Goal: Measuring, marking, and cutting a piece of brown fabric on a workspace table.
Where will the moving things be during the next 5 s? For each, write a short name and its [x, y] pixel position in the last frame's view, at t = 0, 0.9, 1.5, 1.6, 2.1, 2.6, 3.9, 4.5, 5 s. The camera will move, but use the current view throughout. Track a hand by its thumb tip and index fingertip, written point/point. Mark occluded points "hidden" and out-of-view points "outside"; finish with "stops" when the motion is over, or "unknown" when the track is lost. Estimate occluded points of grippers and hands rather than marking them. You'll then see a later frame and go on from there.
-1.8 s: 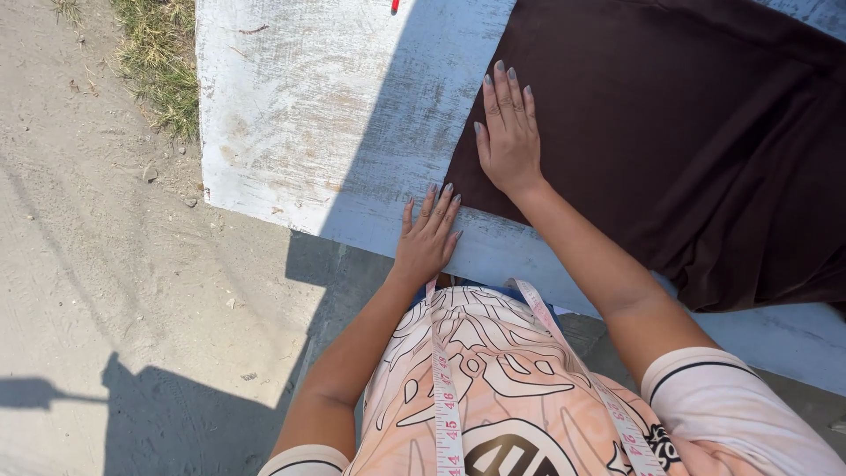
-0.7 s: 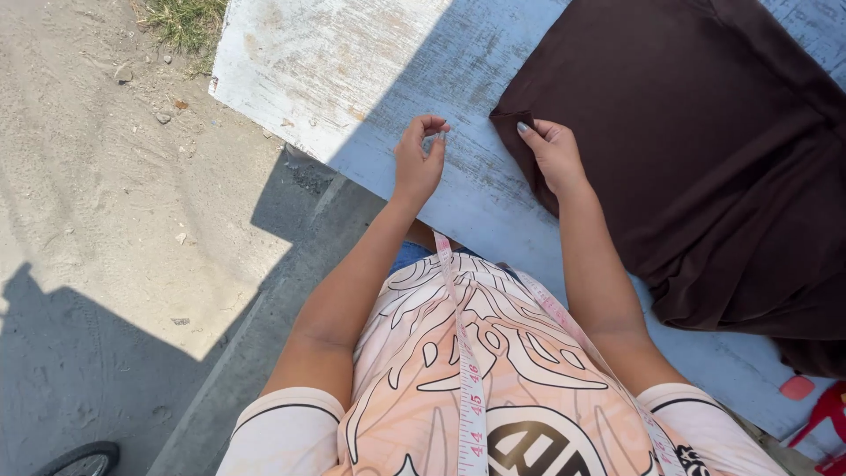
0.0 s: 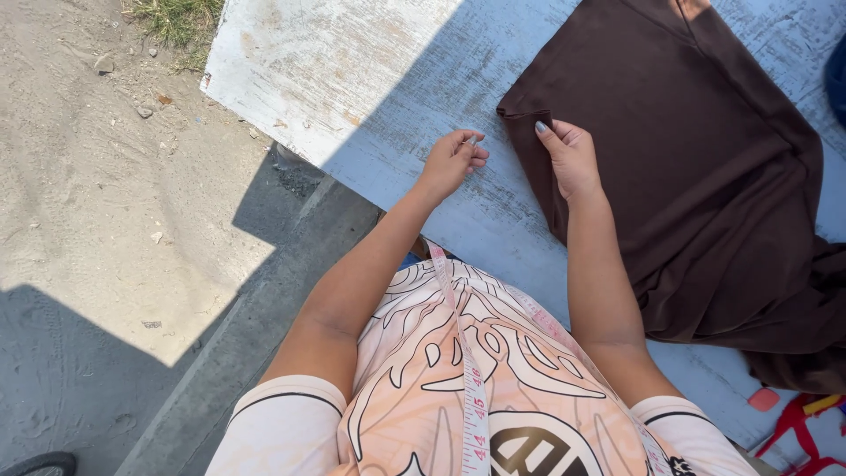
brown fabric: [687, 178] [730, 172] [697, 169] [704, 164] [677, 158] stops
pink measuring tape: [555, 331] [555, 331] [555, 331] [555, 331] [545, 322] [456, 206] [493, 141] [491, 132] [488, 135]
left hand: [471, 139]/[484, 136] [567, 24]/outside outside outside [558, 214]/[536, 246] [549, 88]/[560, 104] [503, 55]/[498, 58] [512, 37]/[511, 38] [509, 39]/[505, 36]
right hand: [535, 123]/[529, 123] [591, 178]/[592, 159] [606, 173]/[597, 163] [584, 204]/[569, 205] [550, 274]/[554, 262] [484, 217]/[507, 174] [535, 134]/[539, 113] [531, 118]/[542, 91] [514, 113]/[540, 85]

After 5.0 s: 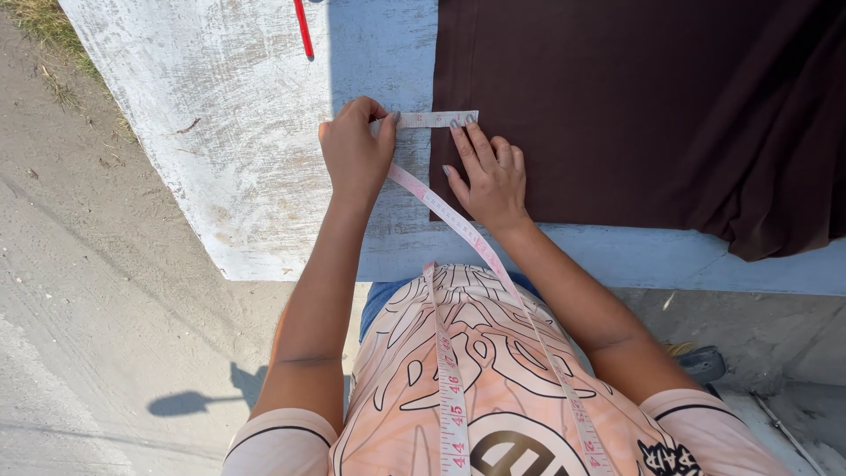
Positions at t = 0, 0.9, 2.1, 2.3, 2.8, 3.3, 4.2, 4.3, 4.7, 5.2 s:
pink measuring tape: [436, 204] [453, 198] [448, 196] [446, 193] [449, 201] [447, 197] [449, 199] [449, 200] [450, 200] [442, 193]
left hand: [391, 117]/[385, 119] [417, 125]/[415, 123] [406, 122]/[409, 125] [405, 128]/[408, 122] [409, 134]/[417, 119] [409, 126]/[416, 114] [409, 123]/[421, 113] [409, 123]/[421, 113] [412, 123]/[423, 113] [394, 93]/[389, 79]
right hand: [449, 165]/[453, 127] [437, 173]/[456, 129] [470, 169]/[468, 142] [481, 157]/[476, 137] [483, 142]/[475, 128] [467, 158]/[455, 143] [466, 156]/[455, 140] [465, 156]/[454, 139] [466, 156]/[455, 138] [469, 156]/[461, 132]

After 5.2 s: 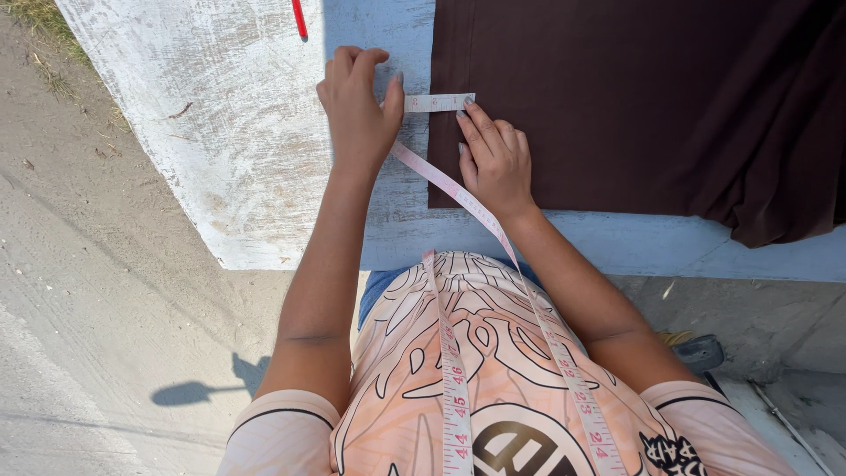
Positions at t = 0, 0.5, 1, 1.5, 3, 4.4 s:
pink measuring tape: [440, 180] [425, 165] [453, 186] [454, 190] [450, 183] [455, 253]
red marking pencil: [299, 19] [367, 15] [468, 89] [477, 56] hidden [423, 134]
left hand: [390, 75]/[385, 61] [357, 36]/[355, 37] [457, 79]/[466, 81] [463, 58]/[470, 56] [399, 99]/[413, 61] [432, 146]/[449, 128]
right hand: [468, 141]/[459, 116] [467, 142]/[461, 113] [467, 142]/[461, 112] [465, 142]/[461, 113] [458, 141]/[455, 103] [457, 231]/[450, 238]

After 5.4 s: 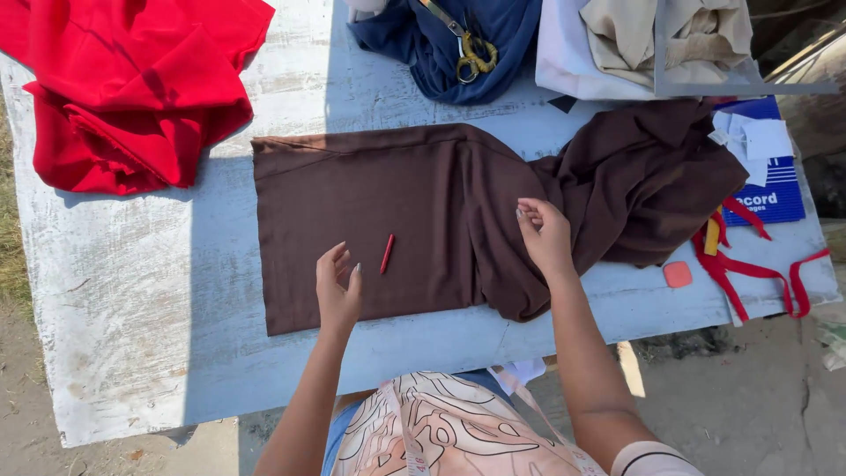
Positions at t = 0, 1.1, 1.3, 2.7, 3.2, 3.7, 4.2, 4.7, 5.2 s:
yellow-handled scissors: [463, 40] [430, 145] [356, 245] [248, 404] [252, 375] [247, 362] [257, 370] [257, 372] [245, 359]
left hand: [357, 271]/[344, 246] [373, 319]/[370, 300] [378, 323]/[375, 311] [291, 466]/[273, 469] [291, 429]/[282, 429] [290, 419]/[276, 417] [292, 434]/[278, 430] [292, 438]/[279, 436] [288, 421]/[267, 417]
right hand: [519, 216]/[516, 203] [436, 186]/[439, 183] [375, 284]/[374, 276] [290, 283]/[291, 247] [293, 272]/[297, 240] stops

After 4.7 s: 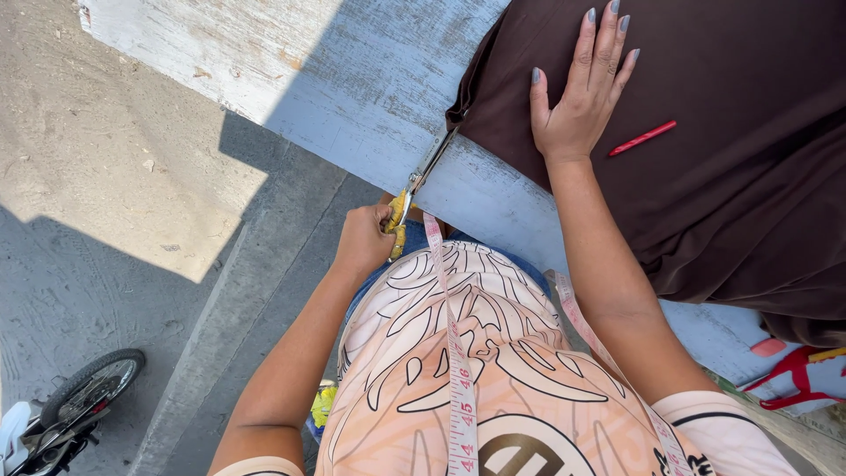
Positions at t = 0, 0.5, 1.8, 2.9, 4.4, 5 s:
yellow-handled scissors: [416, 181] [425, 169] [427, 167] [431, 163] [454, 133] [459, 123]
left hand: [382, 237]/[378, 235] [396, 229]/[383, 217] [394, 223]/[388, 216] [400, 217]/[392, 210] [422, 195]/[412, 187] [422, 188]/[417, 181]

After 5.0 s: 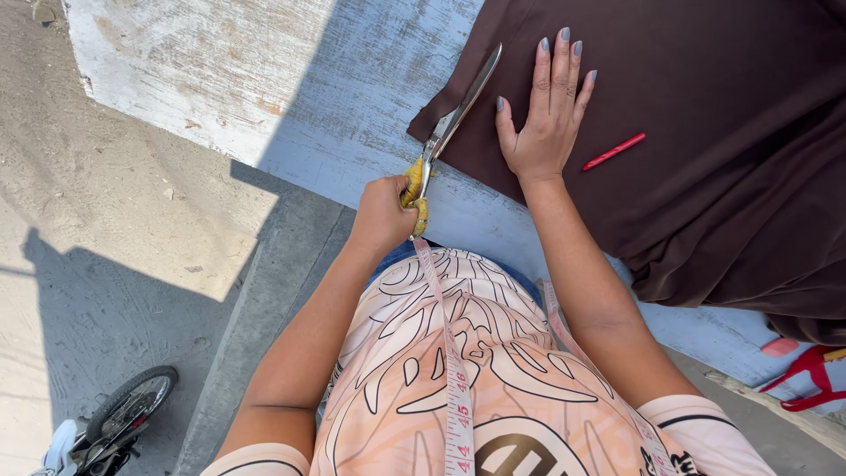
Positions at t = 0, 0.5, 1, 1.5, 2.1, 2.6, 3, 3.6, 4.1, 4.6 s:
yellow-handled scissors: [431, 148] [431, 147] [448, 124] [441, 131] [462, 106] [454, 110] [460, 103] [472, 90] [480, 81] [498, 60]
left hand: [401, 211]/[394, 206] [402, 211]/[390, 203] [422, 192]/[412, 184] [405, 197]/[398, 191] [432, 176]/[421, 168] [418, 180]/[411, 172] [426, 175]/[414, 166] [431, 164]/[424, 150] [444, 158]/[431, 146] [457, 143]/[449, 131]
right hand: [503, 92]/[545, 46] [503, 93]/[545, 46] [503, 93]/[544, 46] [505, 93]/[545, 46] [506, 93]/[547, 45] [507, 94]/[547, 45] [583, 47]/outside [601, 20]/outside stops

